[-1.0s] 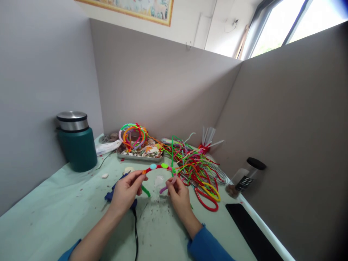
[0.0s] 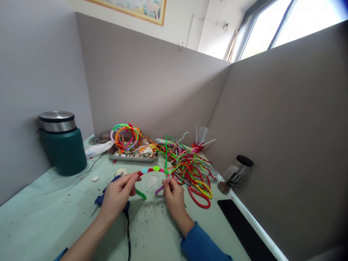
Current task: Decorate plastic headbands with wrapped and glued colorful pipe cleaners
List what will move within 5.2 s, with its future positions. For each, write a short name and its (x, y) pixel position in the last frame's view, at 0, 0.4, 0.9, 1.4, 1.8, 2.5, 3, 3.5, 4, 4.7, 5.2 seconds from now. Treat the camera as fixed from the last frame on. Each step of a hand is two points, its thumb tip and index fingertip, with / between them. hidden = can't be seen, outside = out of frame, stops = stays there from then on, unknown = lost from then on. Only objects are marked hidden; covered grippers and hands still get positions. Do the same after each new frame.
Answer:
multicolored decorated headband: (152, 170) (151, 170) (155, 158) (152, 159) (152, 170) (153, 174) (155, 174) (151, 169) (144, 176) (145, 177) (152, 165)
left hand: (137, 176)/(141, 175) (138, 177)/(140, 178) (145, 183)/(144, 182) (141, 179)/(142, 181) (141, 179)/(143, 180) (139, 179)/(141, 179) (141, 181)/(143, 174) (139, 179)/(138, 167) (132, 180)/(137, 173) (136, 181)/(145, 174) (136, 176)/(132, 162)
right hand: (165, 181)/(166, 189) (165, 181)/(165, 189) (167, 177)/(166, 185) (160, 184)/(158, 189) (160, 183)/(158, 185) (165, 181)/(164, 189) (167, 181)/(166, 189) (168, 181)/(168, 190) (164, 187)/(164, 195) (163, 188)/(161, 196) (167, 181)/(166, 191)

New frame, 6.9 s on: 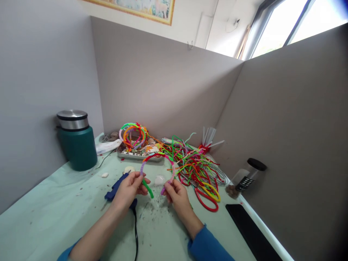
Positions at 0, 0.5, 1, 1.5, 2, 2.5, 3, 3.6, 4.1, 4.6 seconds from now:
multicolored decorated headband: (158, 155) (160, 160) (161, 163) (156, 158) (164, 164) (160, 167) (160, 169) stops
left hand: (147, 175)/(145, 176) (147, 177)/(148, 179) (146, 179)/(146, 178) (153, 183)/(153, 185) (161, 192)/(163, 190) (143, 172)/(144, 165) (146, 176)/(146, 167) (147, 174)/(146, 186) (146, 174)/(148, 176) (148, 177)/(148, 170)
right hand: (166, 183)/(166, 187) (166, 184)/(165, 187) (171, 182)/(171, 185) (170, 184)/(168, 178) (161, 193)/(157, 195) (169, 187)/(167, 192) stops

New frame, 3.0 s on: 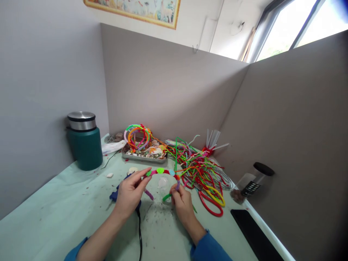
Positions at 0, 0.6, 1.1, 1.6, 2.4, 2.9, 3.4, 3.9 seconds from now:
multicolored decorated headband: (165, 171) (168, 173) (167, 172) (165, 173) (163, 171) (155, 143) (144, 135) (136, 130)
left hand: (151, 177)/(151, 169) (151, 176)/(151, 187) (151, 175)/(153, 178) (153, 179)/(153, 171) (148, 178)/(148, 177) (147, 181)/(148, 170) (144, 186)/(150, 174) (156, 192)/(156, 194)
right hand: (173, 188)/(172, 194) (175, 188)/(174, 193) (175, 188)/(174, 194) (175, 189)/(173, 194) (174, 188)/(173, 195) (169, 162)/(166, 168) unknown

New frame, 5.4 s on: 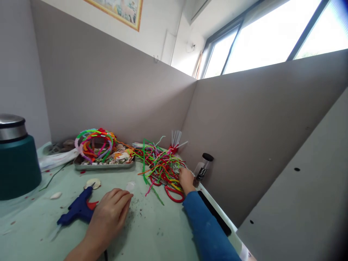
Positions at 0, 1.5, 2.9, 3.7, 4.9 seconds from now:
plain white plastic headband: (184, 168) (180, 160) (127, 173) (127, 249) (143, 245)
green pipe cleaner: (154, 191) (154, 191) (154, 191) (154, 191) (146, 174)
left hand: (128, 201)/(134, 197) (128, 201)/(134, 198) (108, 181)/(116, 181) (126, 195)/(128, 192) (122, 212)/(132, 212)
right hand: (181, 172)/(180, 173) (182, 155)/(180, 153) (144, 188)/(143, 193) (139, 198)/(138, 204) (146, 179)/(143, 180)

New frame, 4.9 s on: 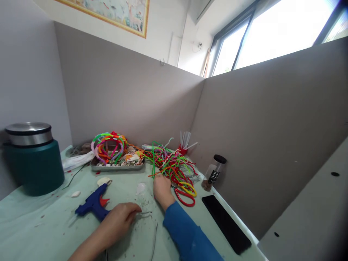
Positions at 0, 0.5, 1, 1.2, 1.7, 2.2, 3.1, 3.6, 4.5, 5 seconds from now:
plain white plastic headband: (153, 248) (154, 249) outside outside outside outside outside outside outside outside
green pipe cleaner: (154, 176) (156, 177) (149, 176) (148, 180) (146, 180) (147, 185) (159, 178) (160, 178) (168, 165) (181, 182)
left hand: (133, 213)/(142, 213) (136, 211)/(140, 216) (137, 207)/(142, 210) (140, 207)/(144, 210) (143, 208)/(141, 217) (145, 212)/(143, 218) (141, 199)/(141, 200) (139, 196)/(140, 198) (139, 199)/(140, 203) (140, 198)/(140, 201)
right hand: (155, 180)/(152, 181) (162, 177)/(164, 181) (145, 200)/(149, 199) (144, 201)/(148, 201) (142, 200)/(145, 204) (144, 198)/(148, 202) (145, 196)/(146, 198) (145, 192)/(147, 196) (143, 196)/(143, 200) (143, 196)/(144, 200)

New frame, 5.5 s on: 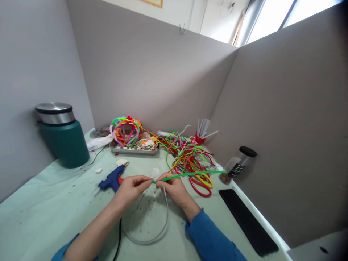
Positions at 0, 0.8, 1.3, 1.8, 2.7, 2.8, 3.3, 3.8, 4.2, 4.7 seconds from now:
plain white plastic headband: (145, 242) (146, 241) (145, 242) (144, 245) (146, 249) (145, 250) (144, 251) (147, 247) (145, 250) outside
green pipe cleaner: (190, 173) (195, 175) (200, 179) (194, 156) (152, 157) (151, 157) (157, 163) (154, 162) (154, 164) (160, 166)
left hand: (154, 181)/(155, 183) (154, 180)/(155, 183) (154, 181)/(154, 184) (155, 185)/(154, 190) (153, 178)/(146, 193) (153, 178)/(145, 193) (154, 181)/(155, 176) (155, 183)/(157, 180) (156, 185)/(156, 184) (158, 188)/(155, 195)
right hand: (157, 183)/(157, 184) (157, 182)/(158, 183) (156, 185)/(156, 185) (154, 184)/(156, 187) (157, 182)/(154, 180) (156, 183)/(154, 182) (155, 188)/(157, 186) (157, 186)/(159, 184) (160, 188)/(160, 185) (159, 194)/(161, 191)

